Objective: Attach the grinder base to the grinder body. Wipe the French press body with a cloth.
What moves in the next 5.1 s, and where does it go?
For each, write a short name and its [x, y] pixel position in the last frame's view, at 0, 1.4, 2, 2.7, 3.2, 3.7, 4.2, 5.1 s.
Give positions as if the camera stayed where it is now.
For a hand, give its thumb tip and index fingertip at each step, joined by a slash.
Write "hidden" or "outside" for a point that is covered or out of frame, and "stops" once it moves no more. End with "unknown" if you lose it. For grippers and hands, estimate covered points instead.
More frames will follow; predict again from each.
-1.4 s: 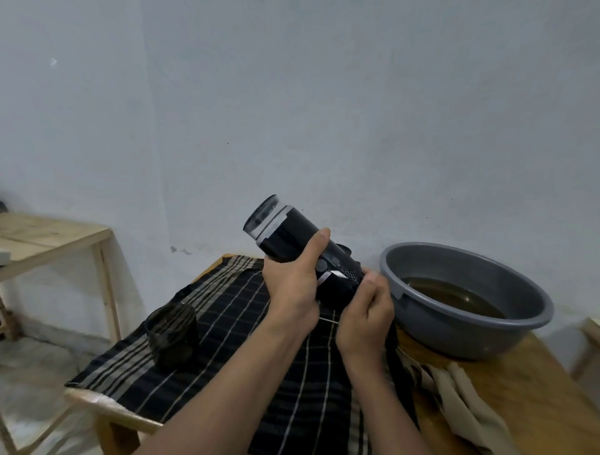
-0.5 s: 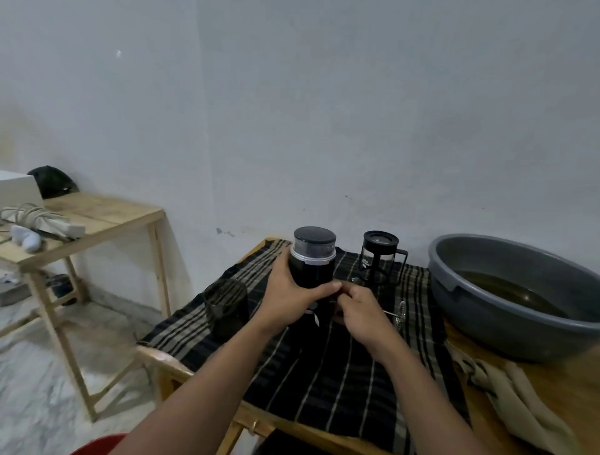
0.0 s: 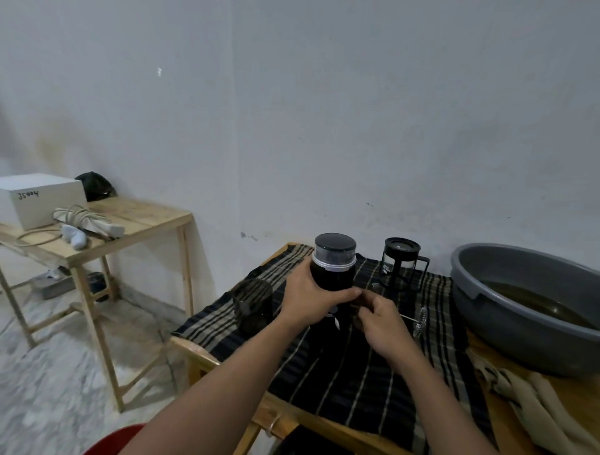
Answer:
black cylindrical grinder body with clear cap: [332, 280] [365, 235] [383, 241] [358, 202] [333, 206] [331, 219] stops
dark translucent grinder base cup: [252, 306] [401, 306] [422, 318] [384, 267] [322, 245] [317, 255] [325, 257] [344, 261]
glass French press body with black frame: [399, 265] [399, 265] [399, 265] [399, 265] [399, 265] [399, 265] [399, 265] [399, 251]
beige wiping cloth: [539, 408] [539, 408] [539, 408] [539, 408] hidden hidden hidden [553, 350]
left hand: [359, 292]/[334, 267] [377, 226]/[378, 230] [403, 237]/[397, 237] [380, 197]/[365, 190] [346, 215]/[328, 194] [338, 226]/[323, 210] [368, 223]/[355, 207] [410, 247]/[397, 211]
right hand: [359, 310]/[340, 292] [367, 311]/[382, 283] [387, 320]/[391, 297] [348, 280]/[371, 237] [365, 212]/[343, 218] [358, 226]/[344, 230] [394, 229]/[395, 241] [580, 367]/[573, 357]

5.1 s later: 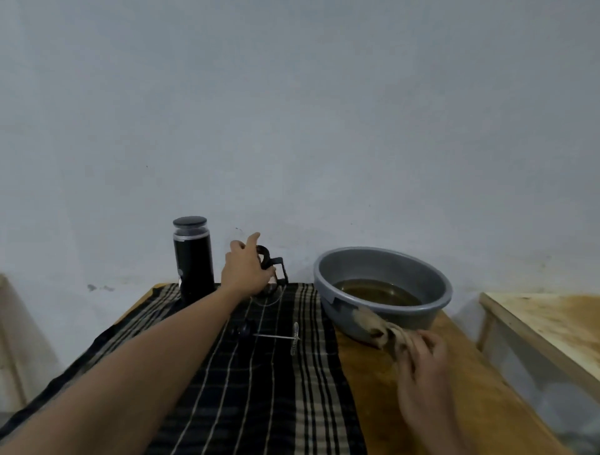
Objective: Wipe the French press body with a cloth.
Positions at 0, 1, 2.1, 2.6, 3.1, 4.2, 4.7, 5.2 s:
glass French press body with black frame: [263, 273] [288, 245] [307, 275] [288, 256] [287, 245] [300, 273] [300, 251] [312, 253]
beige wiping cloth: [382, 332] [294, 227] [339, 229] [333, 261] [303, 327] [317, 284] [304, 255] [302, 241]
left hand: [274, 266]/[257, 233] [285, 233]/[284, 240] [341, 268]/[319, 255] [321, 241]/[294, 239] [317, 254]/[282, 238] [318, 292]/[312, 242] [273, 214]/[288, 227] [301, 212]/[303, 212]
right hand: [400, 340]/[396, 332] [311, 245]/[316, 205] [340, 218]/[291, 246] [326, 240]/[296, 243] [321, 251]/[278, 266] [265, 356]/[271, 277] [294, 280]/[290, 269] [260, 348]/[278, 266]

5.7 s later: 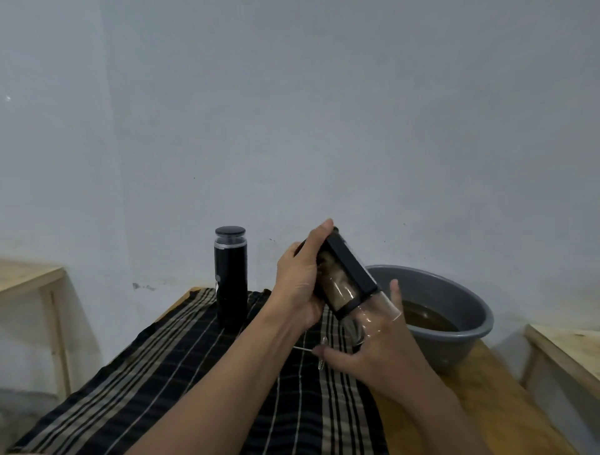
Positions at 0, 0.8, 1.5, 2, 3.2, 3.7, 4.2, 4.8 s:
glass French press body with black frame: [347, 283] [332, 276] [317, 262] [315, 266] [331, 289] [332, 291] [327, 324] [316, 310]
beige wiping cloth: [336, 280] [330, 269] [342, 273] [352, 296] [324, 245] [333, 263] [365, 358] [358, 265]
left hand: [340, 225]/[336, 240] [346, 249]/[322, 251] [318, 240]/[313, 245] [313, 251]/[309, 249] [357, 299]/[348, 282] [352, 293]/[341, 263] [349, 289]/[341, 288] [336, 267]/[330, 277]
right hand: [307, 347]/[318, 284] [282, 360]/[299, 293] [315, 313]/[321, 281] [364, 313]/[350, 284] [333, 260]/[325, 288] [343, 273]/[323, 268] [368, 266]/[334, 290] [347, 278]/[343, 260]

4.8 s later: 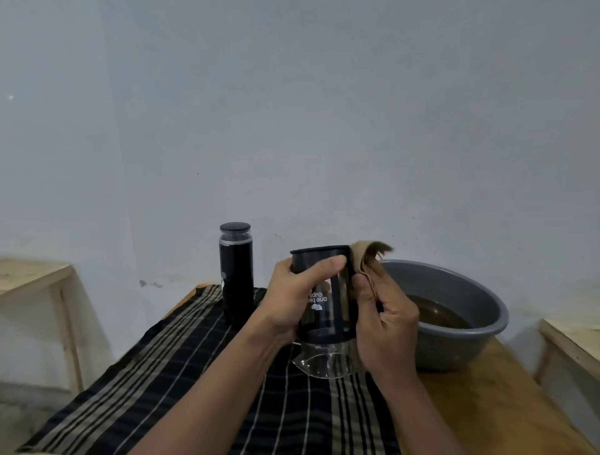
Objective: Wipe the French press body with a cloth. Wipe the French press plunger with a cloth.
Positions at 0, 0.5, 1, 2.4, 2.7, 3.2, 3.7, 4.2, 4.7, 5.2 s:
glass French press body with black frame: [325, 308] [319, 274] [343, 275] [336, 309] [318, 281] [243, 300] [239, 331] [240, 340] stops
French press plunger with black lid: [297, 344] [297, 344] [297, 344] [297, 344] [297, 344] [297, 344] [297, 344] [312, 347] [319, 334] [312, 343]
beige wiping cloth: [368, 261] [358, 282] [401, 268] [384, 261] [360, 292] [366, 314] [356, 344] [379, 360] [355, 360] [339, 365]
left hand: [345, 263]/[338, 273] [325, 232]/[316, 247] [353, 260]/[307, 230] [358, 317]/[341, 292] [334, 276]/[329, 277] [268, 316]/[231, 292] [263, 344]/[212, 316] [332, 365]/[331, 315] [331, 328]/[341, 332] [298, 312]/[332, 326]
right hand: [357, 274]/[352, 255] [340, 293]/[333, 279] [389, 258]/[363, 270] [389, 251]/[362, 258] [346, 291]/[338, 323] [397, 286]/[377, 287] [366, 299]/[358, 302] [373, 325]/[376, 311] [345, 330]/[323, 313] [330, 330]/[309, 317]

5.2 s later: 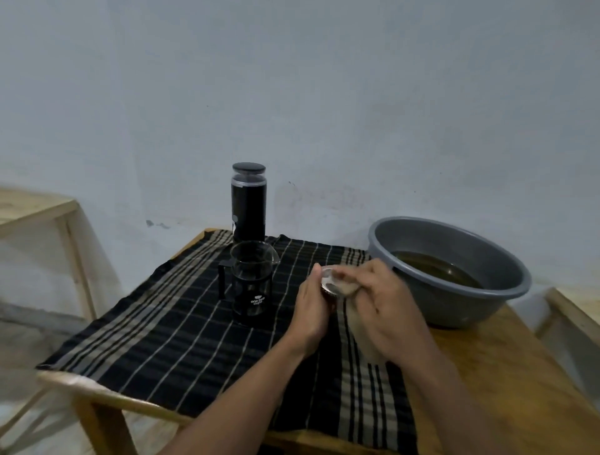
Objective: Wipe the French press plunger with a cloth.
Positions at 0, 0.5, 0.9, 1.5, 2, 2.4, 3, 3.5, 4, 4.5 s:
French press plunger with black lid: [331, 291] [336, 293] [325, 291] [340, 306] [347, 299] [336, 309] [342, 313] [335, 312] [340, 312] [340, 306]
beige wiping cloth: [358, 314] [363, 298] [360, 295] [371, 311] [356, 341] [355, 357] [353, 357] [351, 346] [356, 356] [357, 354]
left hand: [315, 260]/[348, 277] [312, 266]/[347, 279] [304, 260]/[332, 274] [329, 253]/[351, 268] [329, 293]/[317, 327] [342, 353]/[327, 334] [343, 353]/[325, 311] [339, 348]/[325, 314] [342, 345]/[321, 295] [343, 348]/[317, 301]
right hand: [351, 279]/[329, 265] [354, 268]/[328, 265] [358, 276]/[333, 269] [354, 288]/[352, 262] [343, 311]/[344, 308] [335, 330]/[333, 340] [342, 343]/[329, 356] [335, 328]/[324, 314] [336, 334]/[332, 336] [334, 327]/[329, 328]

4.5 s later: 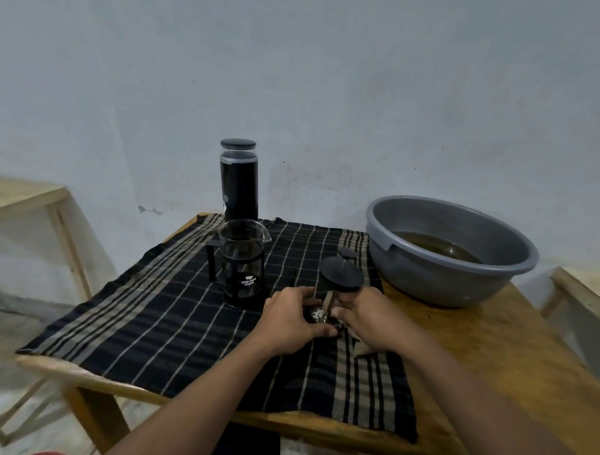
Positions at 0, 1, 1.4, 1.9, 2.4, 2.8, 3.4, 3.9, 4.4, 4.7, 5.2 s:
French press plunger with black lid: [337, 287] [344, 287] [338, 286] [333, 296] [330, 300] [332, 299] [331, 298] [327, 296] [326, 295] [326, 295] [332, 293]
beige wiping cloth: [354, 336] [372, 348] [366, 347] [380, 296] [357, 323] [368, 336] [367, 333] [358, 323] [356, 314] [359, 319] [335, 244]
left hand: [339, 330]/[313, 283] [344, 331]/[329, 283] [340, 331]/[324, 289] [342, 332]/[311, 263] [338, 332]/[326, 293] [353, 331]/[323, 266] [337, 324]/[309, 255] [328, 322]/[300, 249] [329, 321]/[298, 255] [328, 325]/[300, 257] [342, 319]/[325, 310]
right hand: [330, 308]/[325, 309] [338, 309]/[338, 314] [339, 304]/[339, 308] [380, 261]/[374, 261] [341, 285]/[336, 287] [342, 294]/[339, 294] [344, 296]/[343, 291] [335, 286]/[332, 285] [340, 276]/[339, 274] [339, 279]/[335, 279] [333, 237]/[322, 230]

